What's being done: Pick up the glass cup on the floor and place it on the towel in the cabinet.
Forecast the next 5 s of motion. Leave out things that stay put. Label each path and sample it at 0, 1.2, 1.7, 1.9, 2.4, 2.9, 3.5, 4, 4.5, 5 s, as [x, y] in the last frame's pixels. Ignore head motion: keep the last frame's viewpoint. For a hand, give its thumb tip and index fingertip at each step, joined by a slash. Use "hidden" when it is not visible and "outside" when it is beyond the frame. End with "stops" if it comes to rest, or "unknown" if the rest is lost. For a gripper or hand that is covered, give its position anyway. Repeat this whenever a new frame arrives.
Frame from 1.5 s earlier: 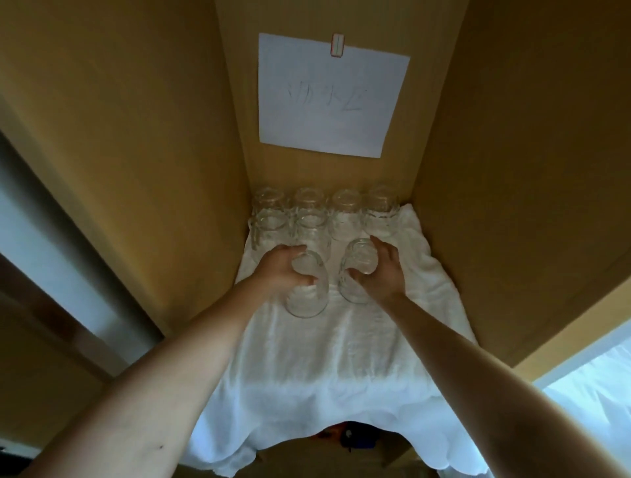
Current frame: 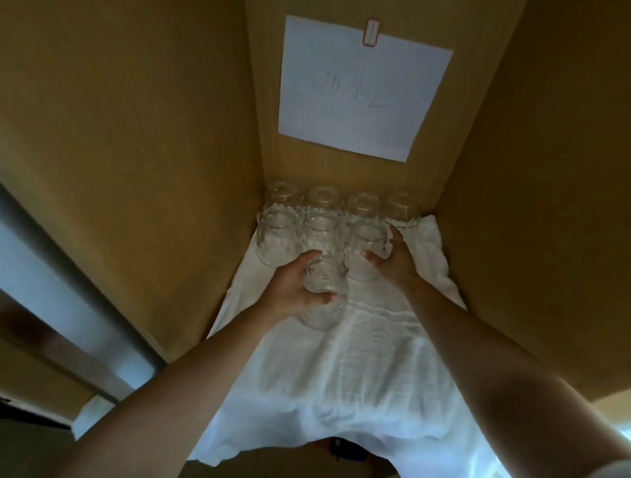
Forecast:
clear glass mug: [323, 292] [422, 246] [415, 255] [414, 255] [411, 259] [408, 251] stops
left hand: [337, 296]/[321, 252] [392, 241]/[383, 209] [368, 267]/[374, 235] [377, 257]/[375, 232] [388, 257]/[374, 231] [376, 270]/[375, 231] [370, 265]/[380, 220] [371, 268]/[379, 219] [301, 265]/[307, 244] [215, 401]/[224, 397]
right hand: [359, 250]/[387, 224] [400, 266]/[430, 251] [392, 271]/[439, 254] [392, 272]/[437, 252] [400, 280]/[440, 253] [407, 272]/[436, 251] [402, 271]/[426, 265] [404, 291]/[405, 286] [323, 278]/[314, 273] [223, 378]/[226, 359]

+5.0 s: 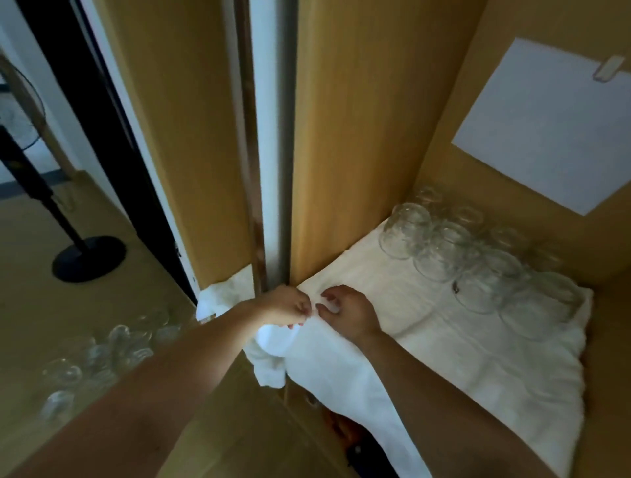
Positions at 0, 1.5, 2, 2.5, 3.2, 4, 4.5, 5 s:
small clear glass tumbler: hidden hidden [256, 287] [256, 287] [273, 283] [287, 282] stops
small clear glass tumbler: hidden hidden [256, 298] [256, 298] [279, 304] [292, 300] [293, 303] [293, 305]
left hand: [304, 316]/[310, 320] [179, 258]/[191, 255] [230, 243]/[243, 243] [245, 292]/[269, 286] [265, 287]/[280, 275] [280, 286]/[296, 265] [308, 297]/[321, 289] [300, 323]/[302, 321]
right hand: [316, 306]/[322, 296] [215, 252]/[217, 243] [267, 259]/[279, 249] [249, 308]/[265, 305] [270, 303]/[270, 304] [281, 291]/[289, 288] [284, 313]/[298, 319] [275, 336]/[278, 337]

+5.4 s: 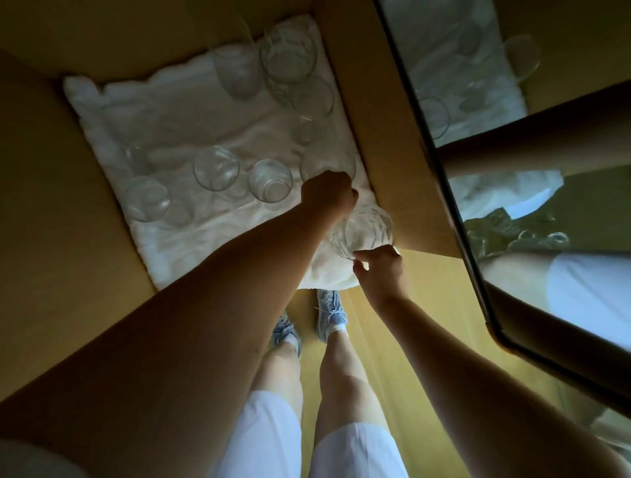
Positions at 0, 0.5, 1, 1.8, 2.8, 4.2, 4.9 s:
clear glass mug: [328, 168] [334, 199] [322, 389] hidden hidden hidden hidden
clear glass mug: [362, 232] [370, 278] [434, 424] hidden hidden hidden hidden
left hand: [349, 183]/[339, 184] [349, 216]/[355, 212] [317, 398]/[312, 413] unknown
right hand: [359, 260]/[353, 250] [369, 301]/[366, 300] [444, 448]/[434, 431] unknown

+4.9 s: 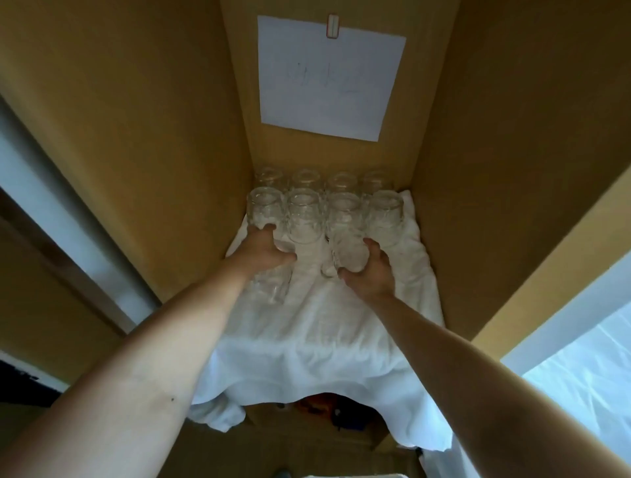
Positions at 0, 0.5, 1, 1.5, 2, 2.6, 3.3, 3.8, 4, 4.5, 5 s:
clear glass mug: [271, 273] [296, 264] [294, 260] [265, 254] [257, 242] [254, 240] stops
clear glass mug: [350, 254] [340, 254] [336, 256] [330, 253] [330, 253] [319, 251] [305, 247] [307, 248] [309, 244] [295, 245] [294, 244]
left hand: [299, 256]/[274, 223] [313, 261]/[290, 222] [307, 264]/[286, 226] [273, 251]/[257, 221] [268, 238]/[256, 220] [263, 241]/[251, 220] [265, 236]/[245, 209] stops
right hand: [338, 267]/[367, 238] [340, 257]/[348, 218] [329, 243]/[324, 221] [322, 240]/[320, 217] [322, 243]/[321, 219] [301, 234]/[324, 211] [288, 231]/[317, 217] [287, 226]/[311, 212] [289, 219]/[320, 221] [275, 213]/[303, 217] [296, 215]/[313, 224]

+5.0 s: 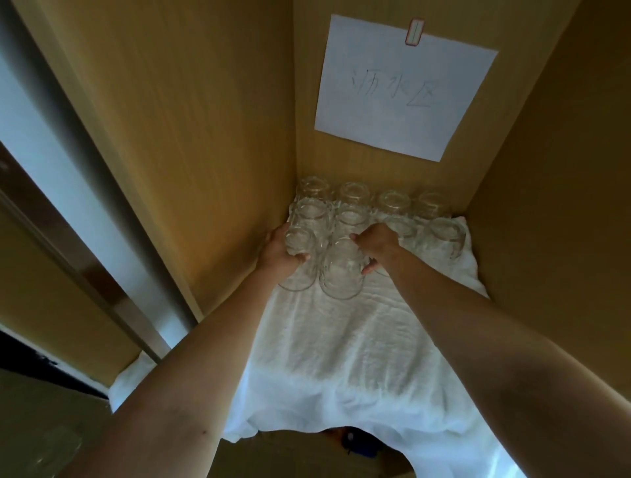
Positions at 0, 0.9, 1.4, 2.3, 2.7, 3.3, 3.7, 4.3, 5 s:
left hand: [309, 253]/[288, 221] [308, 265]/[269, 225] [267, 465]/[266, 452] outside [73, 400]/[90, 381] [160, 291]/[173, 283] [181, 314]/[197, 305] [202, 324]/[219, 304] [204, 329]/[224, 311]
right hand: [347, 236]/[362, 246] [341, 237]/[350, 215] [264, 382]/[259, 351] [86, 459]/[68, 426] [123, 345]/[135, 316] [199, 299]/[215, 289] [212, 321]/[228, 311] [231, 325]/[247, 314] [242, 315]/[257, 307]

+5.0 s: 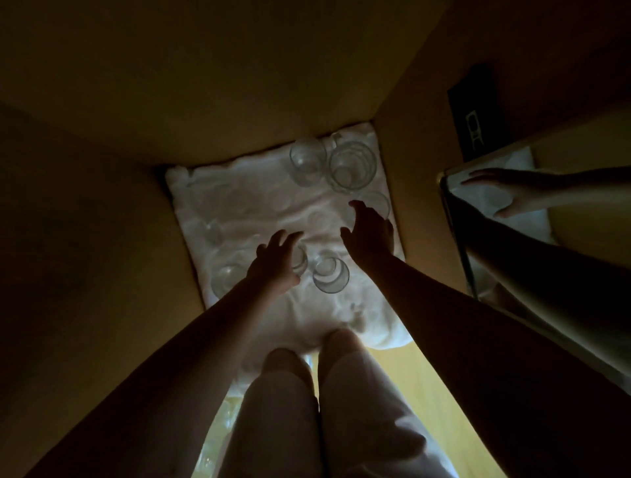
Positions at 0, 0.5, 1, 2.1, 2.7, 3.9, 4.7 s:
tall clear glass: [308, 162] [308, 162] [308, 162] [262, 175] [234, 249] outside outside
patterned clear glass mug: [351, 166] [351, 166] [351, 166] [342, 153] [349, 243] outside hidden
left hand: [296, 276]/[299, 229] [300, 272]/[299, 242] [316, 266]/[303, 220] [275, 193]/[263, 155] [254, 322]/[213, 262] outside unknown
right hand: [344, 225]/[353, 197] [364, 218]/[367, 202] [351, 186]/[354, 176] [338, 170]/[340, 167] [351, 267]/[352, 246] outside unknown

